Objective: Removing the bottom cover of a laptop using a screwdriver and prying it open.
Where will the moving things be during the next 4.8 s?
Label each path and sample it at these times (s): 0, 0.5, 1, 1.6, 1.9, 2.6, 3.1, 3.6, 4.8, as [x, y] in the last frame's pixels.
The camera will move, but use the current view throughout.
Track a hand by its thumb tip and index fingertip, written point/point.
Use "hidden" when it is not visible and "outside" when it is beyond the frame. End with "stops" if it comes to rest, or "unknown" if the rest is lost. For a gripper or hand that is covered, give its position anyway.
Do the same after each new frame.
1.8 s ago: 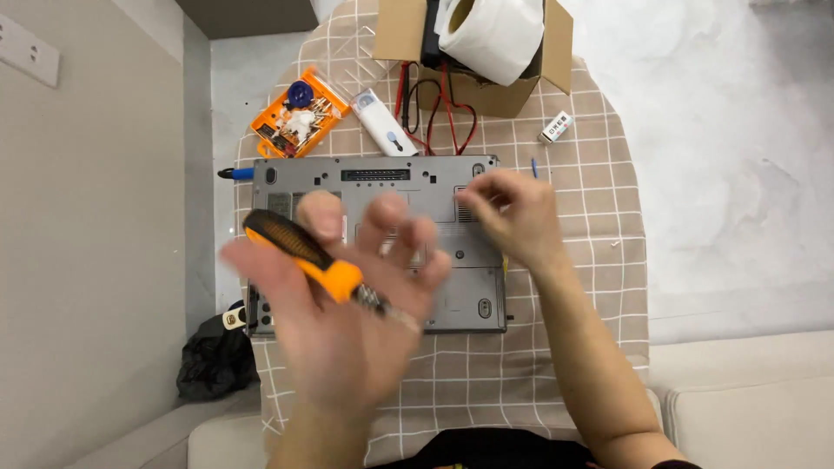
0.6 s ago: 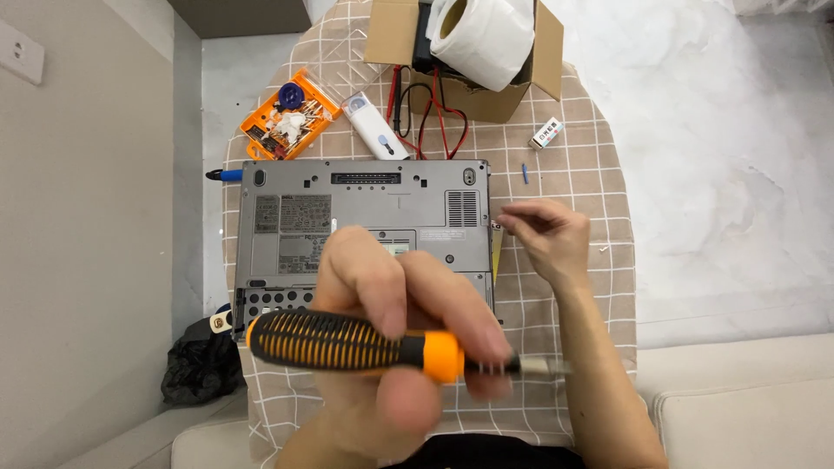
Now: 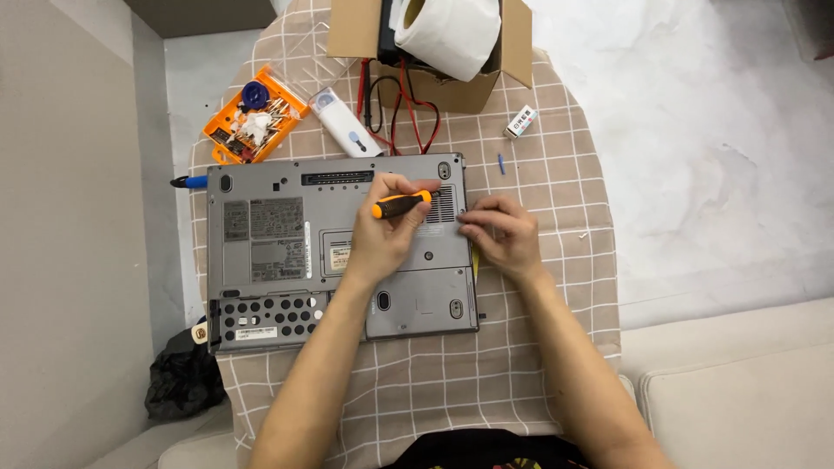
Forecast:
orange and black screwdriver: [409, 202] [413, 204] [416, 206] [427, 205] [431, 203] [422, 205] [433, 203] [428, 205] [429, 196]
left hand: [434, 202]/[416, 193] [436, 206]/[424, 198] [440, 208]/[427, 201] [449, 211]/[431, 201] [452, 209]/[434, 199] [447, 206]/[427, 201] [457, 207]/[438, 199] [453, 206]/[433, 201] [458, 199]/[438, 195]
right hand: [459, 223]/[462, 215] [466, 214]/[466, 202] [473, 217]/[479, 198] [476, 222]/[480, 202] [471, 215]/[499, 197] [461, 214]/[470, 193] [467, 216]/[470, 193] [468, 211]/[469, 199] [463, 214]/[462, 202]

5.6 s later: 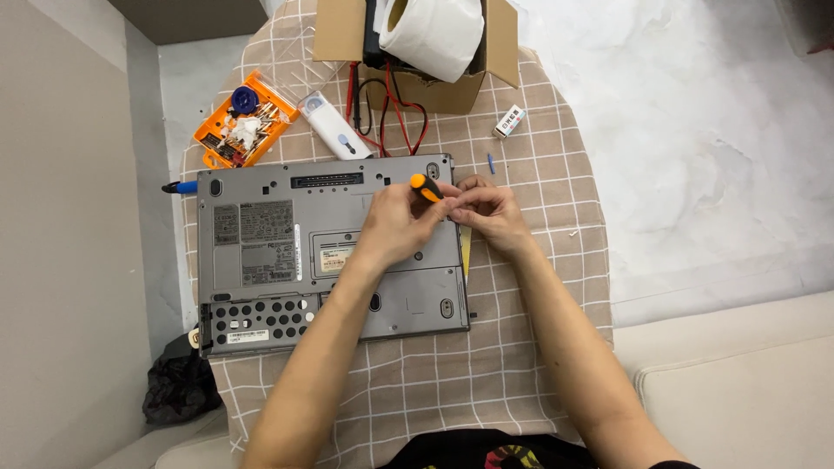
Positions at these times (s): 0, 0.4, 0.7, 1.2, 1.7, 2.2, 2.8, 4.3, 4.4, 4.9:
orange and black screwdriver: [429, 190] [438, 192] [439, 203] [455, 181] [421, 178] [421, 186] [406, 180] [428, 193] [432, 189] [481, 188]
left hand: [454, 198]/[455, 191] [459, 204]/[454, 196] [458, 211]/[463, 199] [457, 207]/[449, 181] [448, 189]/[443, 181] [449, 193]/[445, 187] [439, 186]/[436, 185] [450, 203]/[450, 199] [455, 198]/[452, 194] [482, 202]/[465, 200]
right hand: [447, 213]/[448, 204] [445, 210]/[445, 209] [451, 209]/[453, 207] [454, 208]/[460, 207] [454, 209]/[453, 202] [454, 208]/[453, 198] [448, 208]/[452, 205] [451, 229]/[455, 216] [451, 228]/[461, 216] [479, 170]/[493, 157]

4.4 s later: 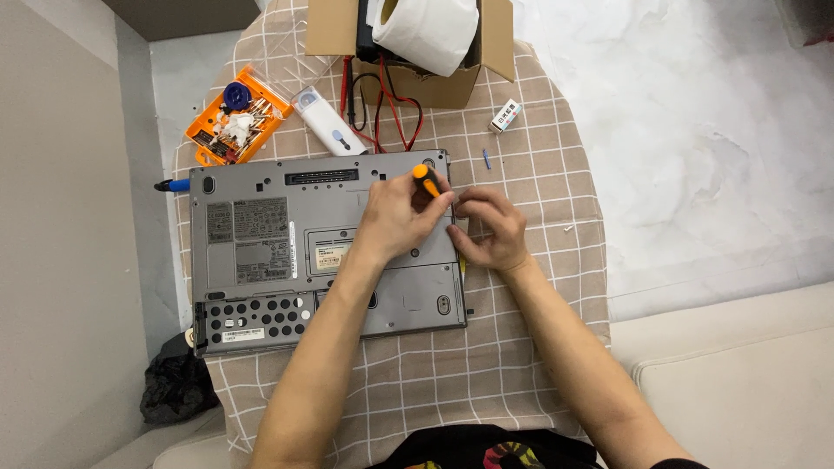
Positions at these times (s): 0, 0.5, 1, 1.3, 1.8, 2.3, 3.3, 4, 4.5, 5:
orange and black screwdriver: [427, 185] [477, 183] [449, 194] [454, 194] [449, 189] [454, 184] [455, 195] [466, 196] [467, 193] hidden
left hand: [451, 195]/[447, 190] [478, 198]/[461, 196] [470, 213]/[459, 205] [476, 220]/[457, 199] [465, 217]/[453, 207] [461, 210]/[454, 200] [473, 218]/[461, 212] [471, 219]/[463, 211] [470, 218]/[456, 214] [469, 226]/[459, 218]
right hand: [447, 224]/[457, 212] [475, 165]/[489, 152] [461, 198]/[455, 185] [445, 189]/[446, 176] [455, 176]/[434, 163] [455, 175]/[452, 158] [463, 182]/[434, 171] [469, 166]/[483, 172] [485, 145]/[449, 160] [451, 175]/[481, 212]

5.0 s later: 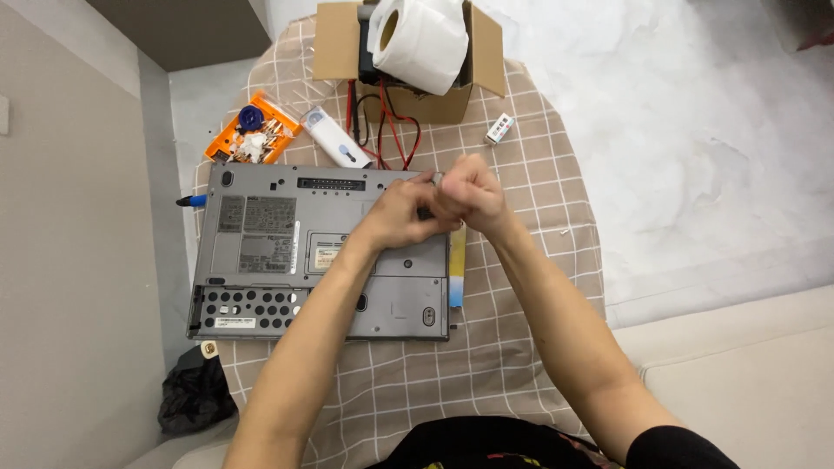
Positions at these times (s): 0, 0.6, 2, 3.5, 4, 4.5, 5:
orange and black screwdriver: hidden hidden [438, 214] [456, 204] [523, 228] [456, 236] [436, 234]
small white cotton swab: hidden hidden hidden hidden [415, 211] [266, 238] [163, 256]
left hand: [462, 228]/[453, 221] [465, 229]/[449, 222] [460, 227]/[453, 206] [438, 227]/[443, 218] [424, 221]/[435, 197] [393, 273]/[401, 267] [173, 254]/[168, 248]
right hand: [441, 180]/[470, 214] [466, 141]/[442, 178] [400, 167]/[402, 204] [446, 213]/[447, 183] [521, 199]/[516, 179] [434, 250]/[448, 237] [405, 238]/[411, 228]

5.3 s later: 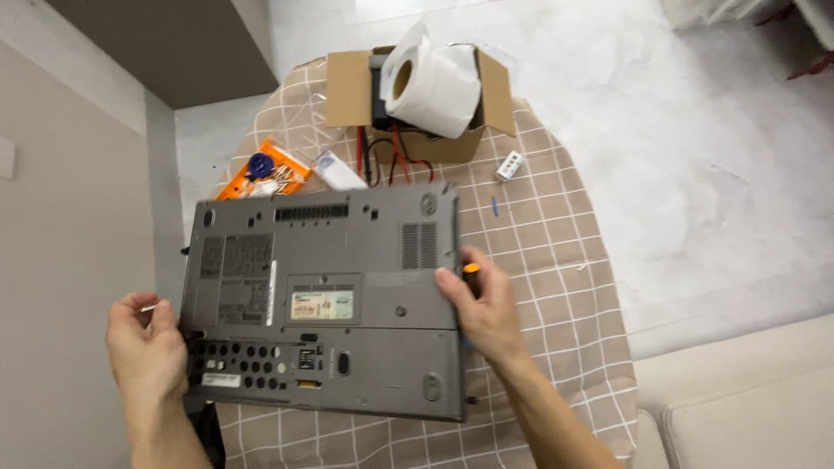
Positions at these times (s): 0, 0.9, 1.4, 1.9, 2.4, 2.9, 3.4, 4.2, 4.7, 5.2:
orange and black screwdriver: [472, 279] [514, 292] [562, 307] [563, 312] [568, 284] [570, 291] [571, 294] [568, 299] [585, 320] [575, 308]
gray laptop: [319, 300] [332, 305] [330, 310] [349, 308] [353, 307] [355, 309] [354, 318] [363, 308] [356, 325] [355, 336]
small white cotton swab: [149, 307] [556, 311] [546, 314] [536, 317] [512, 293] hidden hidden hidden hidden hidden
left hand: [162, 305]/[155, 300] [503, 306]/[539, 316] [505, 315]/[529, 315] [504, 295]/[519, 295] [491, 284]/[500, 288] [489, 288]/[516, 291] [527, 283]/[506, 331] [520, 301]/[503, 297] [495, 452]/[541, 331] [495, 347]/[528, 320]
right hand: [439, 275]/[435, 260] [506, 382]/[505, 278] [500, 397]/[493, 273] [495, 371]/[556, 226] [508, 362]/[546, 330] [510, 376]/[556, 351] [516, 383]/[545, 355] [492, 381]/[540, 366] [504, 419]/[551, 399] [511, 413]/[553, 386]

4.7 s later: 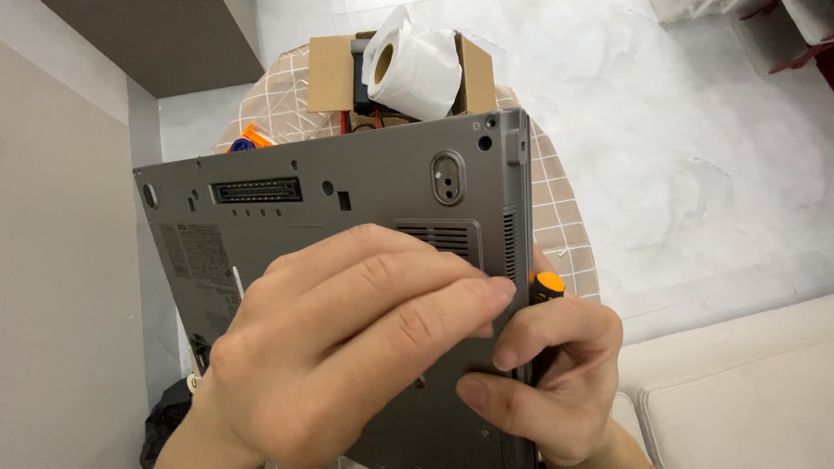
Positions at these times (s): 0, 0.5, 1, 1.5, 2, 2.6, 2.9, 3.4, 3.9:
orange and black screwdriver: [546, 290] [537, 280] [534, 274] [501, 309] [512, 308] [541, 336] [542, 323] [541, 318] [532, 324]
gray laptop: [319, 300] [318, 310] [323, 301] [369, 282] [372, 280] [371, 311] [351, 308] [309, 389] [304, 386]
right hand: [466, 390]/[511, 368] [473, 384]/[514, 356] [469, 378]/[508, 347] [416, 326]/[508, 299] [423, 323]/[517, 297] [444, 368]/[546, 330] [461, 358]/[546, 304] [509, 386]/[543, 300] [506, 402]/[535, 312]

